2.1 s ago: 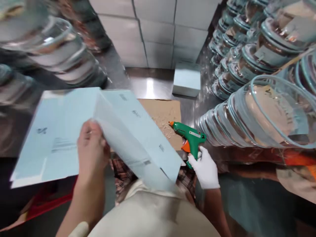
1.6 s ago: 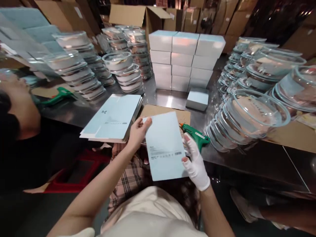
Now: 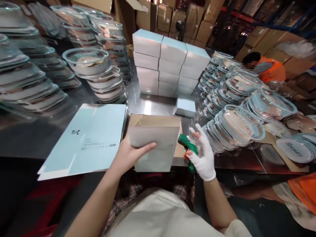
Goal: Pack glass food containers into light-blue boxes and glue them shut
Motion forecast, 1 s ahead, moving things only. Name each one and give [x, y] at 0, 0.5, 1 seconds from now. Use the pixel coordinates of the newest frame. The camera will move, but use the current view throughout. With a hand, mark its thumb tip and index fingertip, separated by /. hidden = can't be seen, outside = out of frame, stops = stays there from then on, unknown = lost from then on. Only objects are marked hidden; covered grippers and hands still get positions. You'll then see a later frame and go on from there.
light-blue cardboard box: [154, 143] [130, 127] outside
left hand: [154, 139]/[145, 124] [142, 109]/[131, 97] unknown

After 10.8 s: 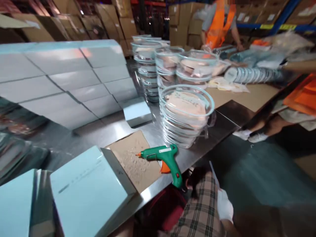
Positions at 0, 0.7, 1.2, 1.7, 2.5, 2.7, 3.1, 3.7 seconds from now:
green hot glue gun: [164, 157] [164, 157] [162, 152] [159, 150] [157, 169] [165, 174] [164, 158] [163, 152]
translucent glue sticks: hidden hidden [205, 171] [213, 168] [214, 181] [214, 184] [201, 159] [199, 148]

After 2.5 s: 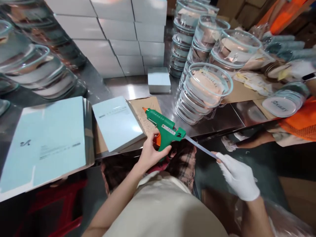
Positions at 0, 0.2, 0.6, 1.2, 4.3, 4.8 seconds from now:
green hot glue gun: [165, 130] [170, 135] [172, 126] [172, 122] [152, 122] [152, 122]
light-blue cardboard box: [118, 124] [118, 124] [118, 124] [118, 124] [133, 141] [138, 141]
translucent glue sticks: [205, 150] [204, 152] [202, 134] [204, 126] [196, 130] [196, 130]
lidded glass food container: [210, 82] [210, 82] [210, 82] [210, 82] [127, 146] hidden
left hand: [170, 146]/[162, 136] [171, 151]/[164, 141] [177, 140]/[168, 132] [171, 134]/[169, 126] [122, 172]/[120, 147] [131, 174]/[126, 146]
right hand: [218, 160]/[212, 153] [215, 158]/[208, 153] [206, 143]/[205, 137] [173, 128]/[175, 133] [164, 156]/[158, 132] [171, 130]/[169, 127]

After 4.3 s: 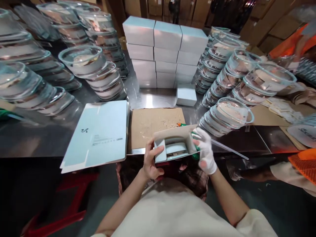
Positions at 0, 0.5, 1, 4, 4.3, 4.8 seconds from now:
green hot glue gun: [190, 135] [190, 135] [194, 137] [190, 157] [207, 152] [193, 134]
light-blue cardboard box: [174, 147] [173, 147] [160, 149] [172, 162] [169, 160] [166, 163]
translucent glue sticks: [228, 149] [228, 149] [227, 148] [237, 211] [263, 202] [225, 140]
left hand: [163, 173]/[163, 149] [166, 176]/[162, 150] [158, 163]/[149, 154] [172, 159]/[168, 153] [166, 160]/[161, 154] [161, 160]/[155, 153]
right hand: [202, 166]/[192, 143] [202, 143]/[197, 140] [191, 147]/[197, 146] [186, 166]/[189, 164] [197, 161]/[199, 160] [195, 135]/[197, 142]

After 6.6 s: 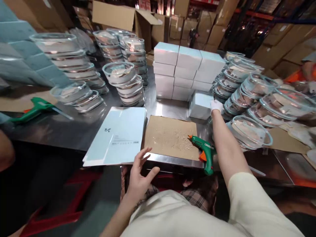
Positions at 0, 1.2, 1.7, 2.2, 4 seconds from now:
green hot glue gun: [204, 149] [204, 149] [204, 149] [204, 149] [198, 168]
light-blue cardboard box: [118, 136] [165, 195] [185, 169] [178, 173] [177, 172]
translucent glue sticks: [252, 170] [252, 170] [252, 170] [252, 170] [258, 230]
left hand: [154, 165]/[145, 148] [158, 213]/[163, 177] [177, 196]/[170, 169] [171, 179]/[169, 171] [176, 168]/[172, 161]
right hand: [215, 93]/[209, 97] [192, 193]/[175, 201] [191, 181]/[197, 159] [207, 161]/[205, 156] [189, 177]/[191, 176]

